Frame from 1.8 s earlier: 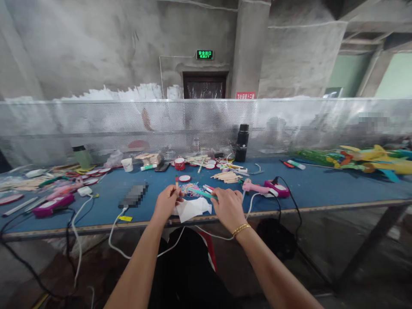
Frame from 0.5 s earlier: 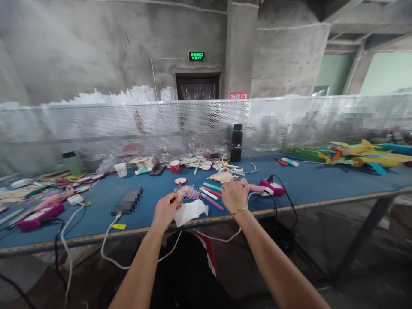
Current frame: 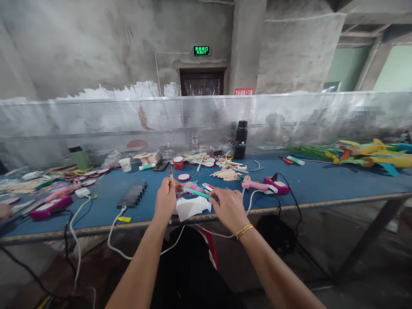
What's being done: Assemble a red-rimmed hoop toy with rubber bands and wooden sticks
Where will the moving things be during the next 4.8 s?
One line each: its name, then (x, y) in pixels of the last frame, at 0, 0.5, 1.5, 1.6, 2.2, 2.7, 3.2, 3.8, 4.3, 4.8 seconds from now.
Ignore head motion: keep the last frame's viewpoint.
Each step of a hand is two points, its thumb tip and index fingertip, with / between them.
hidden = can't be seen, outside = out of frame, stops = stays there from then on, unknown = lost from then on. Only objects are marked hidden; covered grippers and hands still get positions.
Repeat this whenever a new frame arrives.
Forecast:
red-tipped wooden stick: (172, 175) (173, 181) (175, 177) (173, 177) (185, 180) (168, 176) (186, 182) (179, 183) (181, 183) (180, 189)
teal marker: (199, 193) (214, 183) (218, 188) stops
bright pink marker: (209, 186) (209, 186) (214, 183) (212, 181) (191, 211) (194, 209) (196, 214) (213, 186) (194, 186) (195, 199)
left hand: (175, 179)/(176, 185) (175, 186)/(179, 191) (177, 182)/(180, 188) (176, 180)/(180, 185) (186, 187)/(187, 192) (169, 181)/(172, 187) (189, 190)/(190, 198) (180, 189)/(183, 191) (185, 188)/(185, 195) (184, 195)/(184, 200)
right hand: (212, 198)/(211, 197) (225, 191)/(224, 191) (230, 184)/(228, 185) (227, 187)/(226, 188) (200, 213)/(198, 215) (195, 209)/(195, 205) (194, 211)/(189, 209) (218, 188)/(221, 188) (205, 188)/(199, 177) (195, 190)/(187, 188)

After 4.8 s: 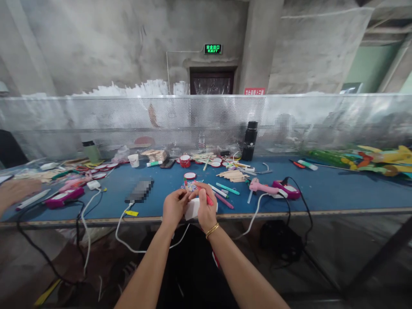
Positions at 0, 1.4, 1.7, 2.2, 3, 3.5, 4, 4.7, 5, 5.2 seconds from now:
red-tipped wooden stick: (187, 187) (167, 189) (166, 180) (184, 180) (185, 185) stops
bright pink marker: (209, 198) (190, 213) (201, 207) (205, 185) (200, 192) (198, 192) (197, 192) (199, 193) stops
white tissue: (193, 209) (185, 206) (184, 206) (188, 209) stops
left hand: (190, 193)/(191, 198) (173, 193)/(174, 198) (174, 183)/(174, 188) (189, 184)/(187, 191) (188, 189)/(189, 196) stops
right hand: (202, 189)/(194, 186) (189, 210)/(184, 204) (195, 202)/(193, 195) (200, 179)/(198, 179) (194, 185)/(194, 190) (191, 185)/(192, 191) (191, 185)/(192, 191) (193, 185)/(193, 191) stops

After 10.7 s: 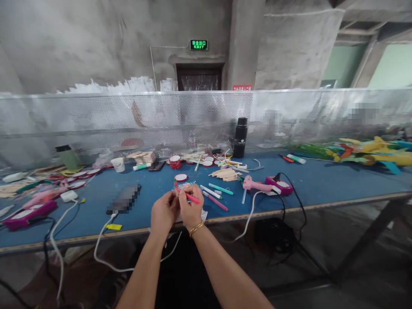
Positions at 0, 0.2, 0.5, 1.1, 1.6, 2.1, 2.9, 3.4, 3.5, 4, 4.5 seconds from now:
bright pink marker: (191, 197) (190, 198) (191, 197) (191, 197) (190, 197) (190, 198) (190, 198) (189, 198) (191, 197) (192, 198) (200, 193)
right hand: (184, 191)/(184, 196) (184, 191)/(184, 196) (184, 191)/(184, 196) (185, 190)/(186, 195) (183, 191)/(184, 196) (184, 191)/(185, 196) (184, 191)/(184, 197) (184, 191)/(184, 196) (185, 191)/(185, 196) (186, 191)/(185, 195) (197, 182)/(191, 181)

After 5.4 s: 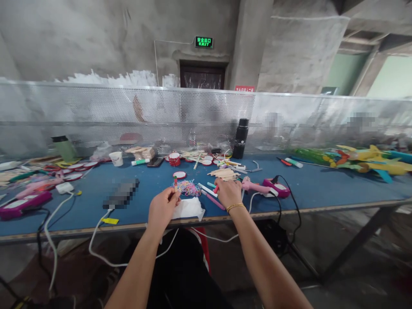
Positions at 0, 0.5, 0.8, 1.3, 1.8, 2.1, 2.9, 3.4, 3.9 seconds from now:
teal marker: (212, 185) (212, 185) (212, 185) (212, 185) (212, 185) (212, 185) (212, 185) (218, 177) (221, 185)
bright pink marker: (217, 189) (212, 194) (198, 200) (212, 201) (205, 203) (213, 191) (220, 192) stops
left hand: (179, 192)/(179, 198) (188, 191)/(186, 196) (191, 197)/(189, 201) (181, 191)/(180, 194) (185, 194)/(183, 198) (182, 191)/(181, 195) (185, 186)/(182, 192) (186, 189)/(182, 195) (187, 189)/(182, 196)
right hand: (220, 188)/(215, 186) (204, 193)/(202, 185) (194, 201)/(187, 195) (206, 196)/(205, 199) (197, 200)/(198, 203) (208, 192)/(206, 189) (230, 188)/(226, 191) (229, 183)/(227, 183) (230, 188)/(226, 191)

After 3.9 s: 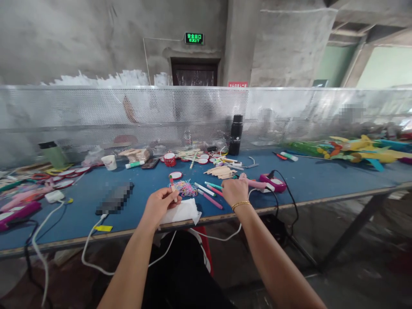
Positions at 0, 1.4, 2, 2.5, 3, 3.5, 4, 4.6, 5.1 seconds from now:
red-tipped wooden stick: (173, 186) (173, 187) (180, 196) (197, 214) (179, 204) (174, 192) stops
teal marker: (215, 185) (214, 182) (198, 197) (209, 199) (204, 202) (228, 178) (209, 184) (184, 202) (186, 200)
left hand: (182, 190)/(177, 198) (181, 191)/(178, 199) (188, 206)/(186, 211) (202, 221)/(196, 230) (188, 211)/(186, 219) (181, 199)/(180, 206) (181, 196)/(178, 202) (179, 198)/(176, 210) (178, 199)/(176, 210)
right hand: (227, 186)/(223, 190) (228, 185)/(226, 184) (208, 195)/(205, 196) (203, 189)/(201, 205) (192, 211)/(189, 204) (225, 180)/(220, 178) (214, 178)/(204, 176) (181, 198)/(183, 202) (183, 196)/(184, 201)

